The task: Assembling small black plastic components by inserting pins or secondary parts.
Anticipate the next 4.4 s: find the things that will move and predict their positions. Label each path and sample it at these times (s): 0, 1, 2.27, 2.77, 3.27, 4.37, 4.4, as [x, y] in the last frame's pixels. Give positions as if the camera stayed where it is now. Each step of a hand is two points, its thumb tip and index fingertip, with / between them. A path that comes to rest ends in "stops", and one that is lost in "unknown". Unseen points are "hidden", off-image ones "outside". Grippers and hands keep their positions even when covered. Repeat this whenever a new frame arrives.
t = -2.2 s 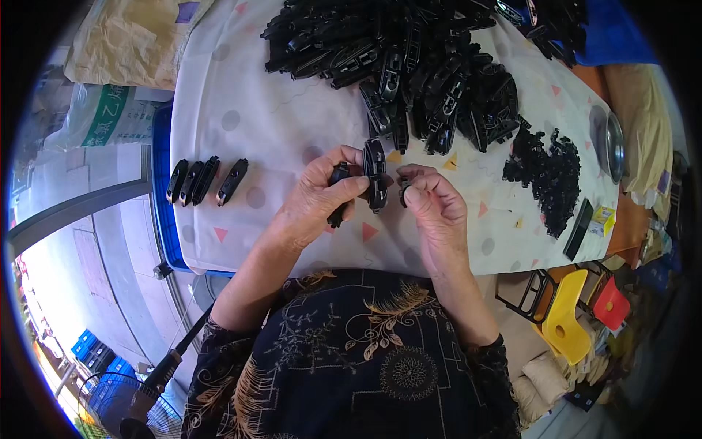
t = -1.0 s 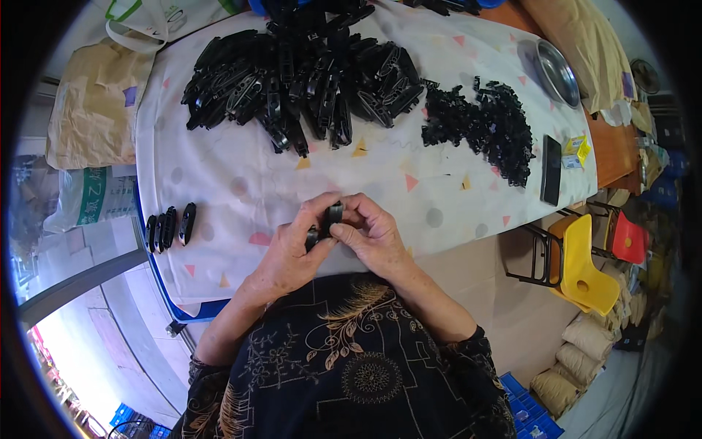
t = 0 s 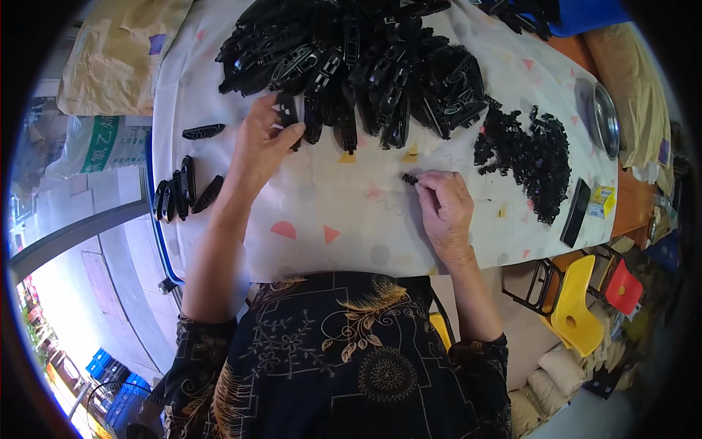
black oblong plastic housing: [287, 115] [361, 203] [384, 234] [258, 183] [221, 185] stops
black oblong plastic housing: hidden hidden hidden [312, 118] [311, 106] [367, 210] [367, 210]
small black plastic insert: [410, 179] [394, 204] hidden hidden hidden hidden hidden
small black plastic insert: hidden hidden hidden [482, 170] [460, 175] [417, 202] [415, 202]
left hand: [301, 125]/[287, 105] [371, 227]/[371, 184] [378, 253]/[383, 202] [257, 199]/[261, 165] [316, 123]/[295, 80] [368, 233]/[367, 189] [370, 235]/[370, 189]
right hand: [423, 185]/[426, 180] [398, 208]/[402, 208] [380, 241]/[382, 212] [480, 185]/[484, 169] [461, 181]/[467, 174] [422, 200]/[420, 202] [420, 201]/[418, 203]

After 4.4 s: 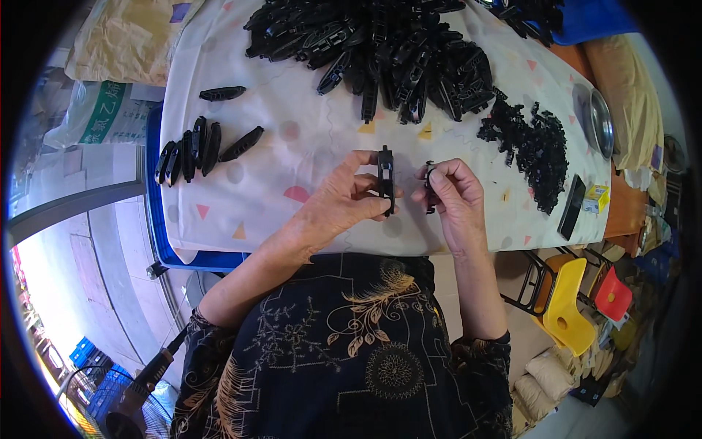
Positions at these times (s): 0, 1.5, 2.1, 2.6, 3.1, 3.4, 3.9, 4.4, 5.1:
black oblong plastic housing: [385, 179] [389, 174] [315, 156] [286, 129] [265, 122] stops
black oblong plastic housing: [369, 99] [369, 99] [369, 99] [369, 99] [365, 85] [364, 129] [380, 158] [384, 162] [386, 171]
small black plastic insert: [431, 202] hidden [401, 201] [404, 192] [428, 193] [418, 185] [390, 171] [392, 178] [394, 186]
left hand: [387, 203]/[387, 161] [391, 206]/[384, 154] [309, 180]/[316, 135] [275, 142]/[283, 123] [365, 112]/[352, 89] [353, 139]/[355, 120] [369, 174]/[378, 143] [374, 186]/[380, 154] [384, 207]/[378, 145]
right hand: [435, 175]/[433, 177] [388, 192]/[394, 163] [409, 195]/[421, 174] [408, 198]/[415, 189] [431, 199]/[433, 199] [425, 188]/[424, 191] [398, 168]/[397, 176] [392, 176]/[392, 176] [403, 181]/[398, 185]

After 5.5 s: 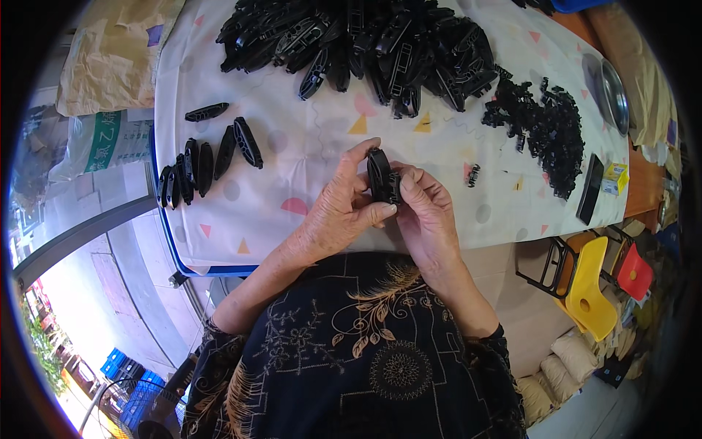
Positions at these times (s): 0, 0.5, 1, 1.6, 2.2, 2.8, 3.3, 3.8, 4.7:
black oblong plastic housing: [380, 177] [374, 174] [385, 182] [248, 168] stops
black oblong plastic housing: [314, 76] [314, 76] [314, 76] [314, 76] [315, 99] [400, 170] [389, 192] [391, 153] [342, 170]
small black plastic insert: [473, 176] [473, 176] [473, 176] [471, 174] [461, 179] [420, 189] hidden hidden hidden
left hand: [390, 209]/[374, 144] [385, 207]/[371, 142] [383, 212]/[387, 152] [262, 139]/[263, 99] [310, 106]/[302, 87] [394, 194]/[395, 161] [386, 207]/[395, 165] [389, 186]/[382, 138] [337, 184]/[345, 150]
right hand: [409, 179]/[400, 180] [392, 178]/[390, 183] [384, 196]/[382, 170] [469, 180]/[484, 174] [468, 186]/[469, 173] [429, 194]/[432, 187] [417, 200]/[413, 195] [396, 167]/[405, 128] [504, 154]/[515, 144]

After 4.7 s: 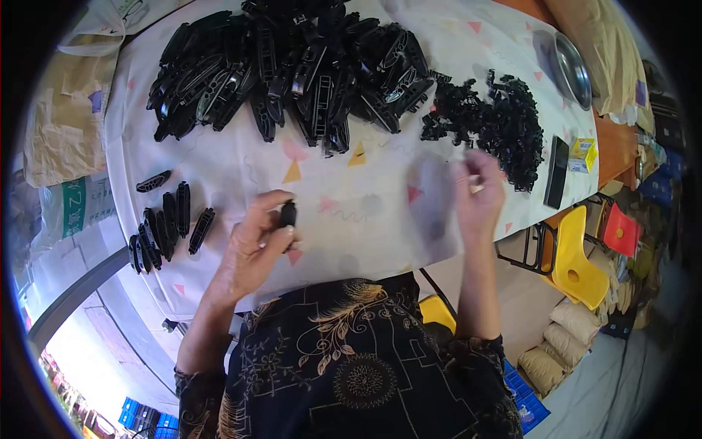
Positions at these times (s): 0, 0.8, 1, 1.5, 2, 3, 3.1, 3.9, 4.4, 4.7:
black oblong plastic housing: [288, 219] [230, 238] stops
black oblong plastic housing: hidden [257, 98] [258, 111] [317, 194] [342, 212] [335, 228] [334, 228] [335, 191] [337, 218] [310, 214]
small black plastic insert: hidden [433, 162] [439, 163] [435, 161] [375, 215] hidden hidden hidden hidden hidden
left hand: [287, 233]/[289, 198] [274, 117]/[247, 84] [256, 131]/[238, 98] [315, 210]/[312, 169] [342, 235]/[340, 189] [342, 244]/[338, 199] [341, 243]/[338, 198] [341, 223]/[329, 170] [336, 233]/[340, 191] [299, 248]/[305, 227]
right hand: [455, 166]/[467, 153] [439, 174]/[444, 169] [441, 174]/[449, 165] [436, 169]/[442, 166] [385, 220]/[384, 216] [359, 235]/[354, 228] [358, 235]/[354, 228] [338, 209]/[332, 174] [367, 210]/[366, 191] [463, 141]/[472, 136]

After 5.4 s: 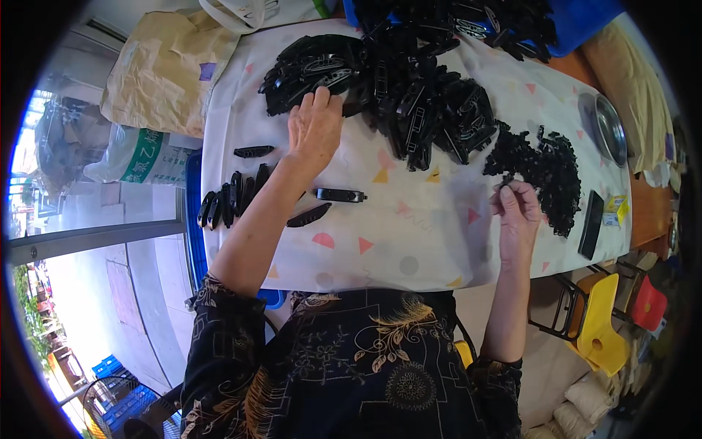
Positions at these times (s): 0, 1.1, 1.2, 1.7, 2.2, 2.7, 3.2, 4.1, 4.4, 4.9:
black oblong plastic housing: [342, 108] [401, 201] [403, 201] [399, 197] [402, 194] [367, 204] [347, 202] stops
black oblong plastic housing: hidden hidden hidden hidden hidden hidden hidden [427, 205] [424, 210] [422, 224]
small black plastic insert: [507, 180] [412, 206] hidden hidden hidden hidden hidden hidden hidden hidden
small black plastic insert: hidden hidden hidden hidden hidden hidden [516, 188] [460, 216] [440, 226] [431, 225]
left hand: [335, 119]/[336, 106] [393, 210]/[408, 189] [395, 211]/[409, 188] [406, 224]/[409, 190] [406, 223]/[401, 170] [356, 220]/[377, 188] [407, 146]/[409, 131] [422, 209]/[423, 202] [419, 211]/[425, 206] [416, 226]/[422, 220]
right hand: [505, 190]/[506, 187] [416, 209]/[416, 209] [416, 209]/[416, 209] [407, 210]/[408, 209] [399, 213]/[400, 189] [497, 200]/[510, 185] [516, 193]/[515, 185] [464, 222]/[464, 218] [449, 231]/[452, 225] [440, 234]/[439, 218]

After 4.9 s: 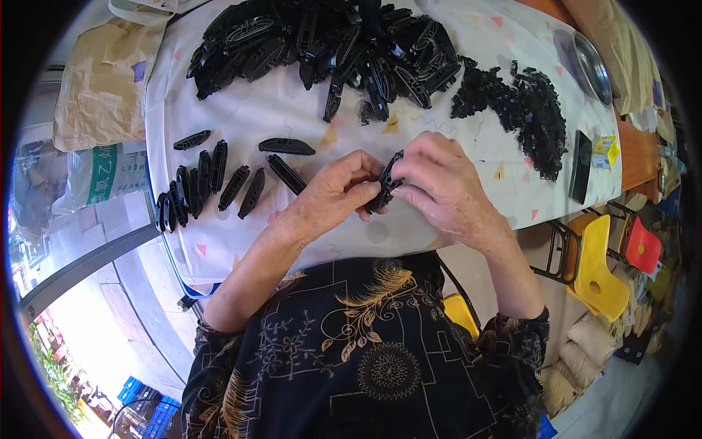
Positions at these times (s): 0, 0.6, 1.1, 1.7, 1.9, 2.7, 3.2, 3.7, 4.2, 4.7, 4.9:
black oblong plastic housing: [286, 146] [286, 146] [286, 146] [286, 146] [286, 146] [286, 146] [286, 146] [286, 146] [286, 146] [232, 125] [225, 132]
black oblong plastic housing: [385, 182] [382, 161] [330, 166] [303, 192] [303, 192] [351, 171] [353, 176] [361, 178] [359, 167] [302, 169] [279, 170]
black oblong plastic housing: [332, 100] [332, 100] [332, 100] [333, 104] [325, 115] [380, 152] [381, 153] [383, 151] [381, 149] [262, 141] [269, 129]
small black plastic insert: hidden hidden [365, 114] [375, 124] [392, 140] [401, 163] [391, 163] hidden hidden hidden hidden
left hand: [377, 187]/[384, 179] [387, 186]/[374, 129] [345, 157]/[344, 133] [330, 123]/[312, 110] [324, 133]/[309, 119] [382, 180]/[369, 142] [379, 184]/[372, 144] [384, 180]/[374, 138] [378, 174]/[377, 129] [253, 165]/[246, 144] [274, 157]/[269, 144]
right hand: [405, 192]/[401, 175] [381, 171]/[381, 142] [371, 156]/[378, 139] [386, 132]/[389, 125] [398, 145]/[402, 140] [408, 165]/[405, 164] [394, 166]/[395, 166] [380, 166]/[380, 143] [383, 164]/[382, 145] [468, 121]/[472, 105] [461, 119]/[463, 107]

